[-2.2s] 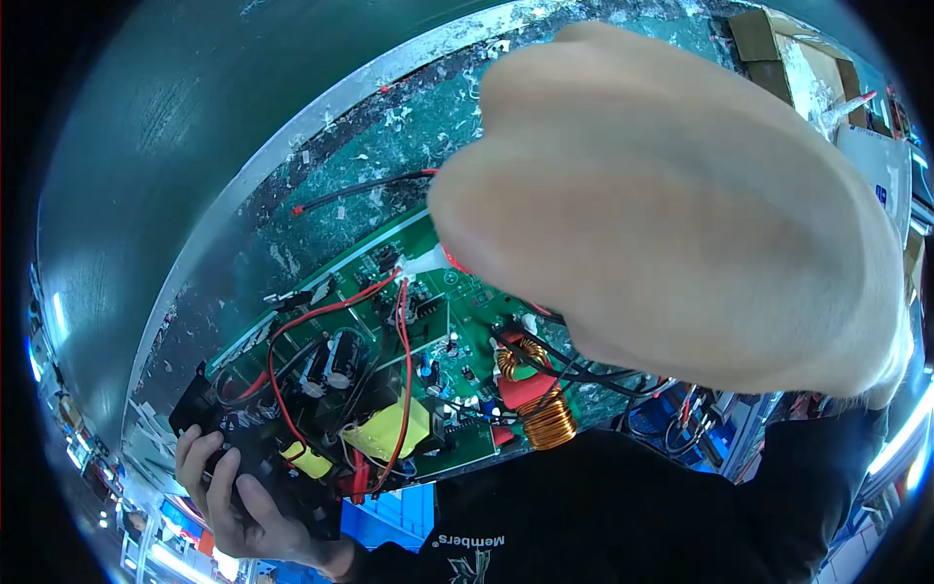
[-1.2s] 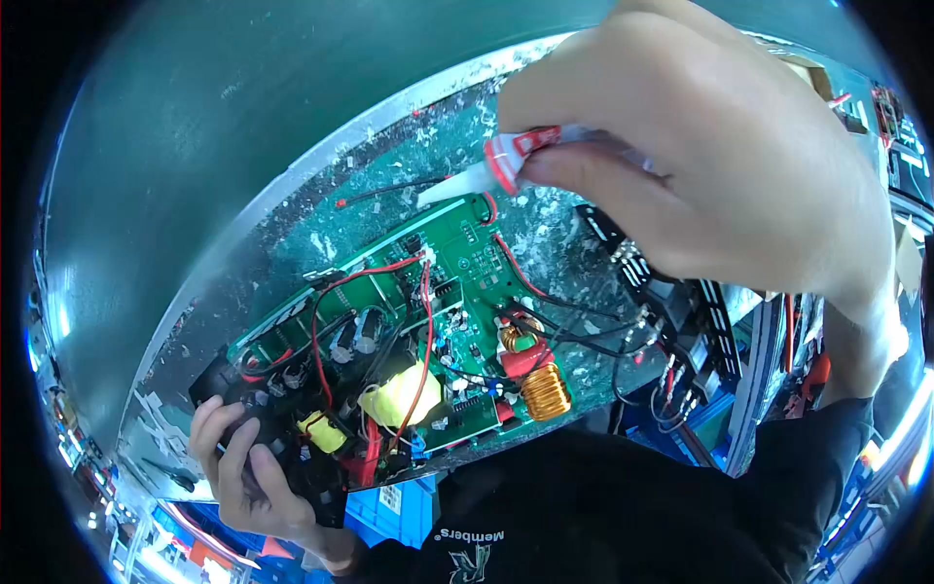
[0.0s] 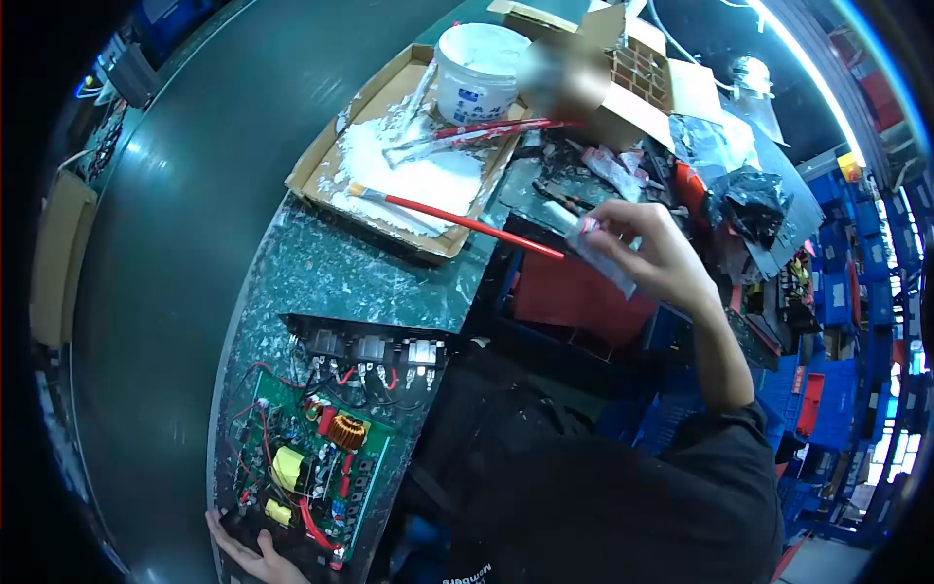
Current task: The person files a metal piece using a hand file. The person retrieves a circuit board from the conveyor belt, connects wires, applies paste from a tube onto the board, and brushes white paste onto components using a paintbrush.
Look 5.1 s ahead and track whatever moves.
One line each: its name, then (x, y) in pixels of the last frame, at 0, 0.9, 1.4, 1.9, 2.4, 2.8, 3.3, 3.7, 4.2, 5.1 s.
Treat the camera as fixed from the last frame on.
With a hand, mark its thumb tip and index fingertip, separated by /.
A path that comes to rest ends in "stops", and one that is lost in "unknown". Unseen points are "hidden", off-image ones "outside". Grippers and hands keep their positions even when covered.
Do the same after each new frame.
black socket panel: (372, 345) (366, 329) (327, 309) stops
white and red paste tube: (598, 251) (353, 252) stops
left hand: (258, 526)/(206, 514) (265, 538)/(234, 514) (253, 531)/(229, 515) (329, 547)/(316, 542) (326, 535)/(318, 529) (328, 535)/(319, 531) (311, 553)/(307, 545) (324, 528)/(317, 523) (325, 514)/(313, 508) (224, 438)/(221, 418)
right hand: (591, 234)/(589, 229) (401, 354)/(363, 316) (329, 302)/(306, 285) (360, 511)/(330, 516) (341, 506)/(327, 510) (342, 507)/(329, 509) (417, 427)/(399, 428) (423, 450)/(404, 452) (434, 441)/(417, 442) (413, 436)/(396, 437)

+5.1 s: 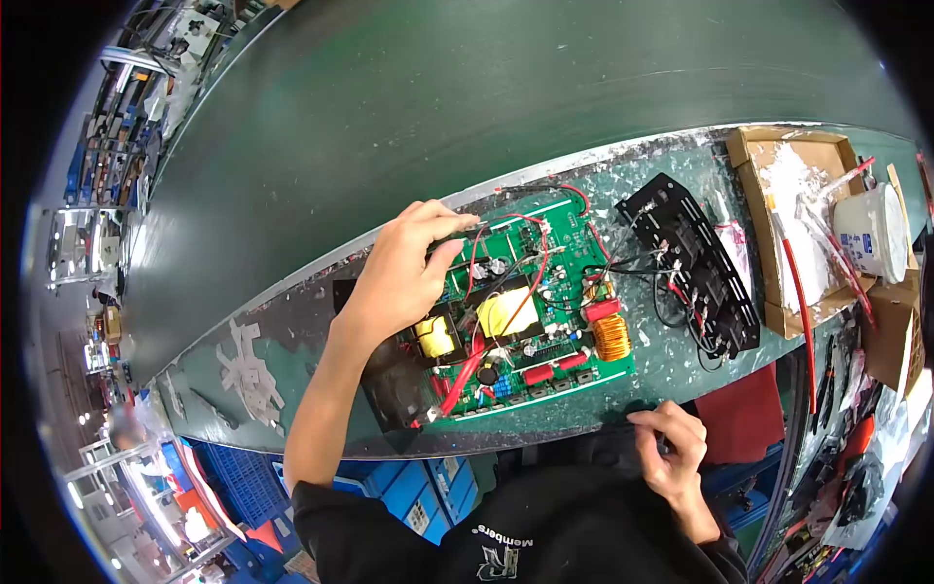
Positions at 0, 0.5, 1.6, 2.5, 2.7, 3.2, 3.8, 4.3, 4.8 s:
left hand: (455, 241)/(471, 219) (457, 240)/(469, 214) (461, 259)/(486, 248) (459, 259)/(477, 262) (462, 259)/(479, 264) (464, 255)/(501, 233) (452, 259)/(504, 245) (420, 282)/(447, 252) (423, 285)/(450, 256)
right hand: (641, 426)/(635, 416) (637, 417)/(636, 411) (609, 379)/(632, 386) (610, 378)/(633, 383) stops

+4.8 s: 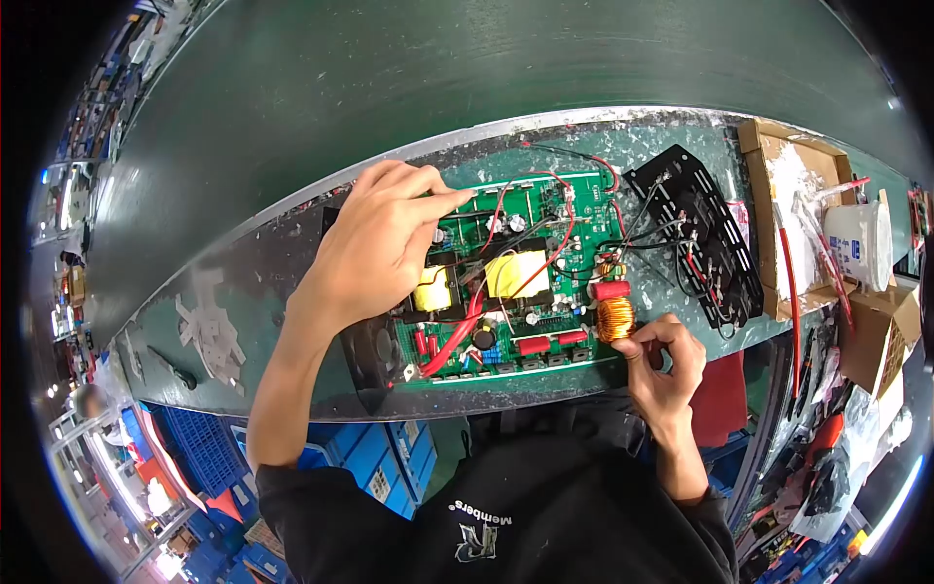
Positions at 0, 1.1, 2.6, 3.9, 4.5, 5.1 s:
left hand: (425, 219)/(458, 190) (399, 223)/(425, 193) (374, 220)/(402, 184) (397, 206)/(422, 194) (393, 318)/(321, 239) (409, 385)/(373, 315)
right hand: (614, 336)/(644, 339) (613, 334)/(645, 340) (613, 336)/(646, 341) (614, 328)/(644, 329) (753, 403)/(761, 389) (820, 315)/(828, 295)

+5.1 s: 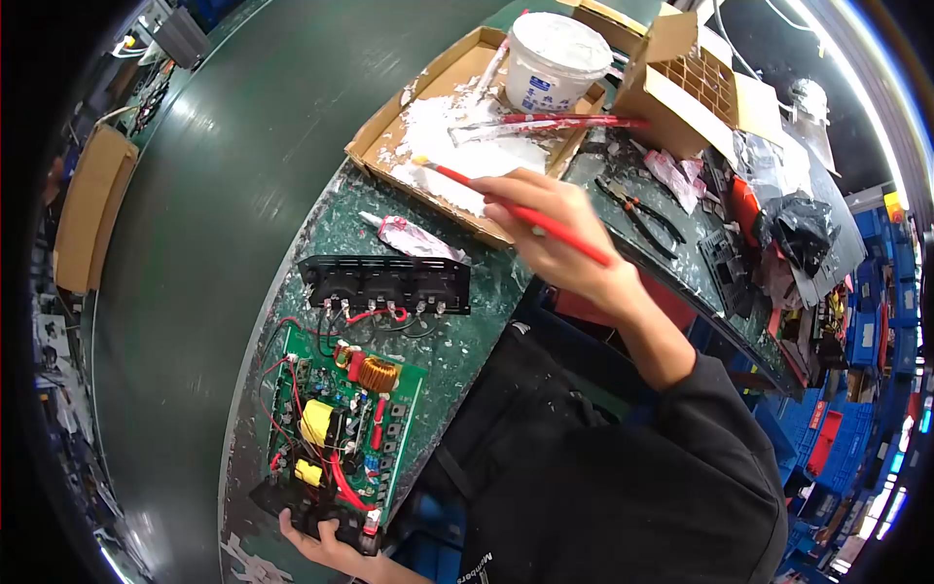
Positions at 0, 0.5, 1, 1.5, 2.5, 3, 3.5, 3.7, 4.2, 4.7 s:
red-handled paintbrush: (514, 209) (579, 185) (601, 156) (601, 148) (557, 189) (500, 449) (495, 460) (502, 447) (497, 436) (505, 425)
left hand: (328, 522)/(284, 499) (338, 517)/(295, 503) (338, 515)/(298, 503) (336, 514)/(298, 502) (327, 517)/(288, 500) (313, 500)/(275, 486) stops
right hand: (494, 211)/(481, 188) (553, 186)/(542, 165) (568, 161)/(558, 148) (566, 155)/(558, 144) (599, 174)/(571, 185) (459, 515)/(436, 493) (444, 505)/(418, 492) (452, 501)/(432, 478) (446, 483)/(424, 466) (463, 476)/(433, 457)

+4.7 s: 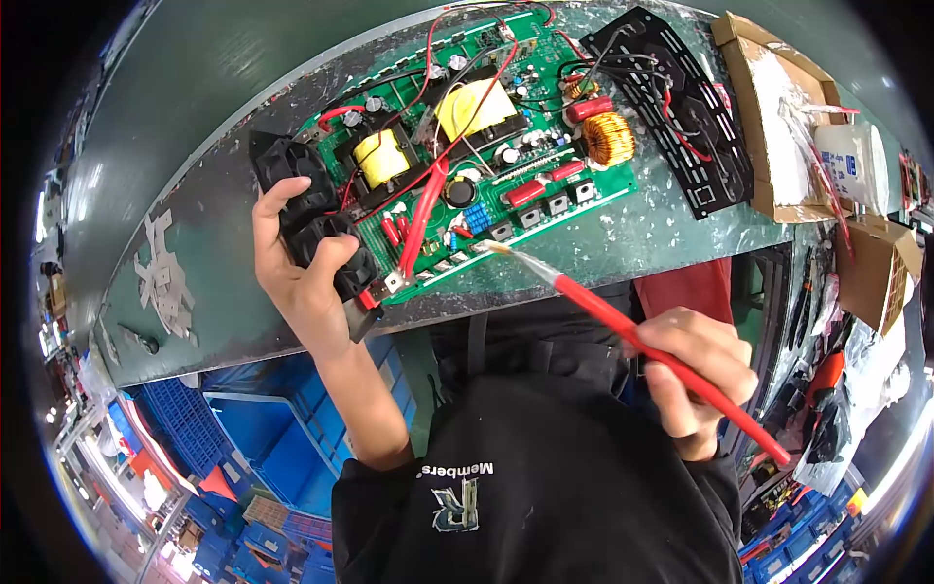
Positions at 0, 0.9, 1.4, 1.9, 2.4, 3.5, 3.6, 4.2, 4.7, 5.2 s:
red-handled paintbrush: (645, 343) (702, 317) (721, 303) (613, 383) (574, 379) (679, 329) (692, 314) (567, 394) (642, 343) (631, 363)
left hand: (345, 239)/(303, 177) (339, 238)/(296, 178) (340, 238)/(295, 178) (346, 239)/(302, 177) (344, 241)/(302, 179) (341, 241)/(301, 176) (339, 241)/(298, 177) (344, 239)/(306, 180) (345, 224)/(258, 162) (340, 208)/(295, 161)
right hand: (648, 375)/(645, 328) (708, 345)/(701, 302) (718, 315)/(719, 284) (615, 405)/(615, 369) (572, 375)/(565, 353) (673, 335)/(681, 311) (687, 318)/(693, 292) (560, 396)/(554, 374) (634, 343)/(640, 324) (621, 359)/(620, 340)

